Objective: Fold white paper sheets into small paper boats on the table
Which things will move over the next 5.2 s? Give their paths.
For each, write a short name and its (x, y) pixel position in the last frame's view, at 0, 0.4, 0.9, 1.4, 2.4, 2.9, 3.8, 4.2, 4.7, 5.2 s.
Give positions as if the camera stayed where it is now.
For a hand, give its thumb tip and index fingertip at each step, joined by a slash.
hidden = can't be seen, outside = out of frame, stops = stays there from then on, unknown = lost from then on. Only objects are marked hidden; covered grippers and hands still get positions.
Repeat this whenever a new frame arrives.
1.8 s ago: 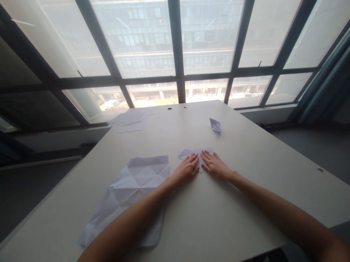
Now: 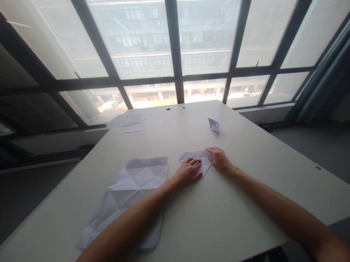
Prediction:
left hand: (202, 174)/(204, 164) (202, 174)/(205, 163) (201, 174)/(207, 165) (200, 169)/(203, 159) (199, 168)/(196, 156) (201, 169)/(198, 157) (194, 163)/(195, 156) (199, 167)/(197, 155) (196, 165)/(193, 155) (195, 165)/(193, 156)
right hand: (209, 156)/(205, 149) (209, 156)/(205, 149) (210, 156)/(206, 155) (210, 157)/(204, 156) (200, 169)/(196, 156) (207, 159)/(202, 150) (200, 166)/(197, 155) (198, 166)/(196, 155) (204, 161)/(207, 151) (209, 155)/(212, 152)

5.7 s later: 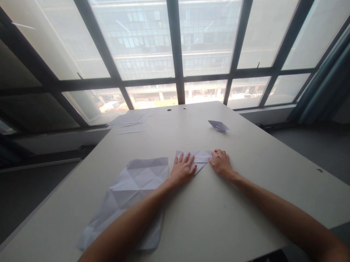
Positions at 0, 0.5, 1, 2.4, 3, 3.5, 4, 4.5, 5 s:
white paper folded into a triangular hat shape: (197, 159) (196, 160) hidden (197, 160) (197, 154) (196, 152) (198, 154) (204, 156) (202, 168)
right hand: (210, 158)/(211, 152) (213, 149)/(215, 142) (222, 132)/(222, 128) (209, 155)/(211, 153) (211, 148)/(213, 140) (211, 148)/(212, 141) (211, 148)/(211, 145) (215, 144)/(215, 143) (209, 149)/(208, 148)

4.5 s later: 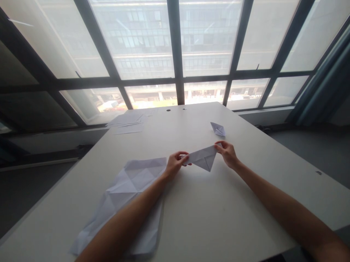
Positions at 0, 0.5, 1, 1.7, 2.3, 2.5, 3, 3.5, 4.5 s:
white paper folded into a triangular hat shape: (203, 157) (201, 170) (197, 174) (198, 165) stops
left hand: (190, 155)/(189, 154) (196, 165)/(197, 158) (197, 166)/(197, 166) (200, 170)/(200, 159) (203, 178)/(201, 160) (204, 176)/(200, 160) unknown
right hand: (215, 145)/(215, 145) (209, 151)/(207, 150) (214, 145)/(211, 147) (209, 153)/(209, 150) (195, 168)/(195, 156) (198, 167)/(197, 155) (204, 159)/(205, 149) (199, 166)/(198, 155) (204, 162)/(200, 158)

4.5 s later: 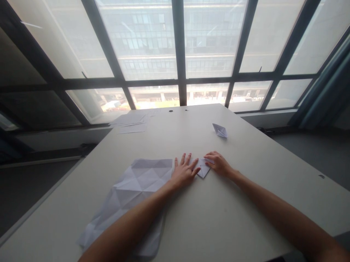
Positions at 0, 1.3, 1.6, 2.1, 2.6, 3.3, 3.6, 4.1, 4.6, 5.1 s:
white paper folded into a triangular hat shape: (201, 167) (206, 168) (204, 161) (206, 145) (198, 144) (188, 151) (187, 150) (187, 149) stops
left hand: (200, 169)/(198, 159) (203, 172)/(207, 170) (200, 165)/(203, 159) (199, 163)/(199, 167) (202, 163)/(202, 152) (196, 158)/(195, 162) stops
right hand: (206, 163)/(202, 159) (209, 160)/(209, 158) (210, 155)/(212, 155) (211, 151)/(212, 151) (206, 154)/(206, 155) (204, 156)/(201, 161) (209, 151)/(201, 156) (206, 155)/(200, 159) (206, 158)/(200, 161) (203, 160)/(199, 162)

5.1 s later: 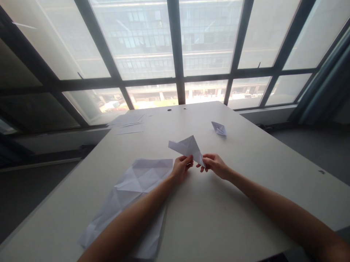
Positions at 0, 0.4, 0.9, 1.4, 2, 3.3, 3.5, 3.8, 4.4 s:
right hand: (202, 159)/(198, 161) (204, 156)/(201, 163) (200, 163)/(199, 160) (201, 162)/(202, 168) (203, 156)/(200, 163) (202, 156)/(197, 155) (202, 156)/(199, 157) (202, 157)/(203, 153) (200, 158)/(199, 164)

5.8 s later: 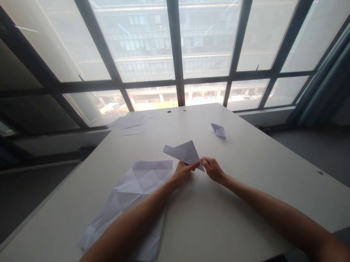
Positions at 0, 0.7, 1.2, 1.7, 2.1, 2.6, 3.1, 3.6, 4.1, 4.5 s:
white paper folded into a triangular hat shape: (186, 153) (186, 151) (199, 145) (199, 149) (200, 148) (200, 149) (199, 149) (200, 149) (198, 152) (200, 149)
left hand: (199, 162)/(196, 164) (195, 159)/(194, 162) (175, 148)/(176, 145) (179, 150)/(181, 150) (178, 148)/(182, 151) (183, 153)/(186, 153) (186, 155)/(186, 152) (184, 153)/(185, 155) (191, 160)/(191, 160) (182, 151)/(186, 156)
right hand: (201, 160)/(205, 169) (200, 160)/(203, 167) (211, 152)/(214, 159) (213, 153)/(217, 159) (214, 152)/(219, 157) (213, 151)/(218, 157) (214, 150)/(213, 155) (214, 149)/(214, 154) stops

